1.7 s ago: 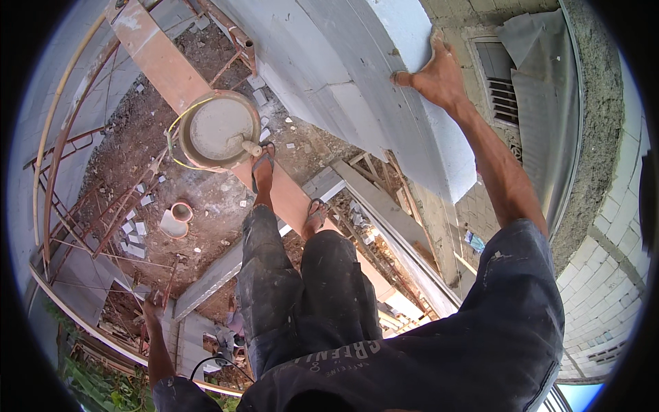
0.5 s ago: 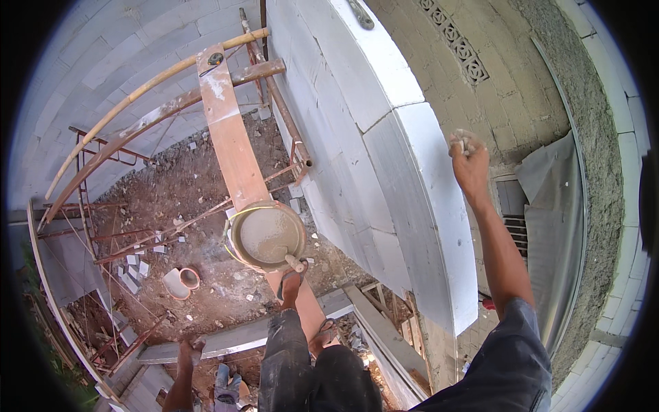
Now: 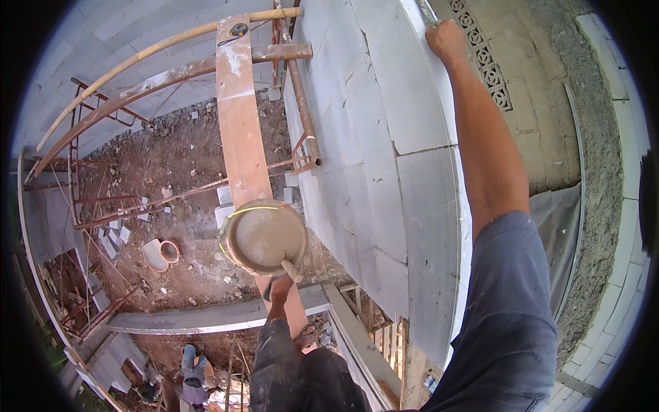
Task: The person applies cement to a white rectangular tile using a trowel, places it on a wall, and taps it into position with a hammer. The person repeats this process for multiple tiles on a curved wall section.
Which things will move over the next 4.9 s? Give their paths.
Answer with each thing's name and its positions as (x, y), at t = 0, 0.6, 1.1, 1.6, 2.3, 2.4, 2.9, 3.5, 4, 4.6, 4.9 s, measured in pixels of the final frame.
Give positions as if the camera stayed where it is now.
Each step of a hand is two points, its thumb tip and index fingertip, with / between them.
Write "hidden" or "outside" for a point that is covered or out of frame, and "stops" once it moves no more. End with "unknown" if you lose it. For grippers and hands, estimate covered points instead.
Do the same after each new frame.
steel claw hammer: (427, 12) (525, 233) (529, 311) (482, 257) (468, 243) (468, 243) (475, 245) (480, 318) (440, 392) (396, 410) (362, 366)
left hand: (184, 374)/(178, 366) (238, 282)/(234, 266) (468, 301)/(477, 276) (465, 289)/(458, 258) (463, 286)/(452, 257) (462, 285)/(451, 256) (464, 286)/(452, 257) (462, 284)/(453, 255) (464, 267)/(457, 232) (463, 264)/(453, 227) (465, 261)/(448, 226)
right hand: (430, 27)/(439, 25) (517, 173)/(511, 177) (509, 315)/(500, 317) (470, 259)/(468, 262) (460, 248)/(462, 247) (460, 250)/(463, 249) (465, 253)/(467, 252) (465, 334)/(472, 333) (428, 396)/(420, 399) (387, 407)/(387, 406) (358, 377)/(368, 370)

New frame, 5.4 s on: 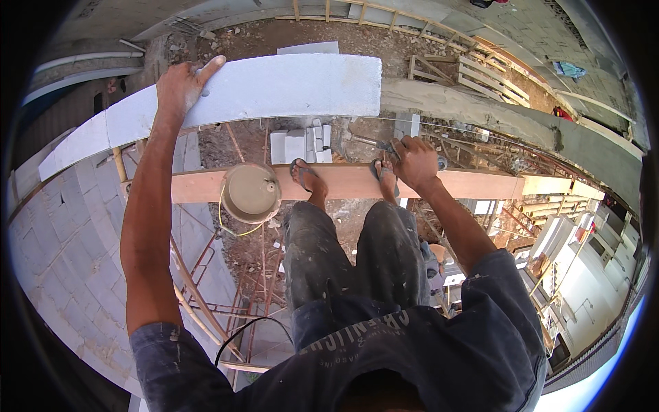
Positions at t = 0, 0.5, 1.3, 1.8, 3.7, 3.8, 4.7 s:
steel claw hammer: (383, 146) (386, 158) (452, 153) (455, 165) (359, 166) (358, 154) (161, 101)
left hand: (223, 60)/(199, 81) (243, 59)/(215, 78) (240, 63)/(210, 70) (226, 67)/(201, 71) (199, 54)/(200, 50) (197, 54)/(198, 47) (265, 258)/(260, 251)
right hand: (392, 159)/(393, 144) (405, 165)/(404, 153) (449, 138)/(439, 148) (457, 147)/(448, 154) (362, 200)/(371, 175) (365, 189)/(373, 156) (181, 113)/(184, 105)

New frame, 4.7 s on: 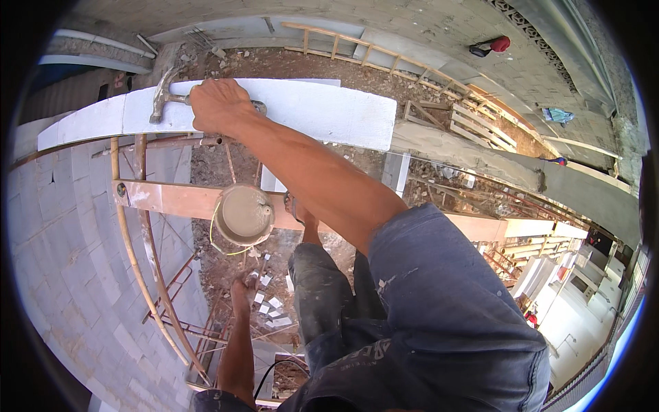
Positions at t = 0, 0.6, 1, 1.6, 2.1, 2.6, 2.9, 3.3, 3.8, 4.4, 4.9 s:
steel claw hammer: (188, 100) (408, 214) (389, 172) (384, 168) (404, 200) (403, 246) (434, 197) (414, 210) (420, 171) (416, 219) (378, 219)
left hand: (254, 279)/(249, 272) (283, 140)/(333, 103) (283, 135)/(333, 99) (281, 135)/(331, 98) (283, 137)/(334, 100) (287, 159)/(297, 92) (270, 107)/(236, 69) (245, 103)/(209, 75) unknown
right hand: (206, 118)/(208, 110) (413, 205)/(405, 210) (392, 158)/(386, 175) (384, 158)/(378, 168) (402, 191)/(394, 195) (393, 267)/(394, 266) (426, 208)/(423, 218) (413, 207)/(408, 212) (416, 162)/(412, 168) (411, 228)/(411, 232) (388, 250)/(382, 223)

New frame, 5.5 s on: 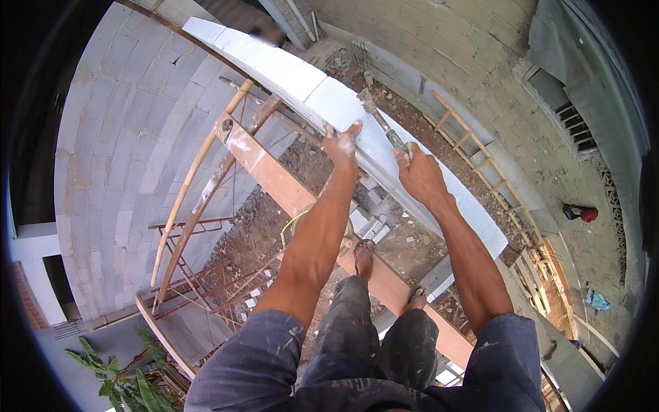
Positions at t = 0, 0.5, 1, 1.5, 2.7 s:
steel claw hammer: (388, 130) (463, 193) (509, 266) (458, 316) (448, 337)
left hand: (357, 125)/(332, 118) (353, 128)/(311, 117) (408, 213)/(447, 198) (407, 210)/(447, 198) (409, 214)/(436, 189)
right hand: (398, 155)/(409, 151) (466, 219)/(474, 214) (499, 290)/(498, 286) (453, 327)/(449, 315) (433, 346)/(436, 345)

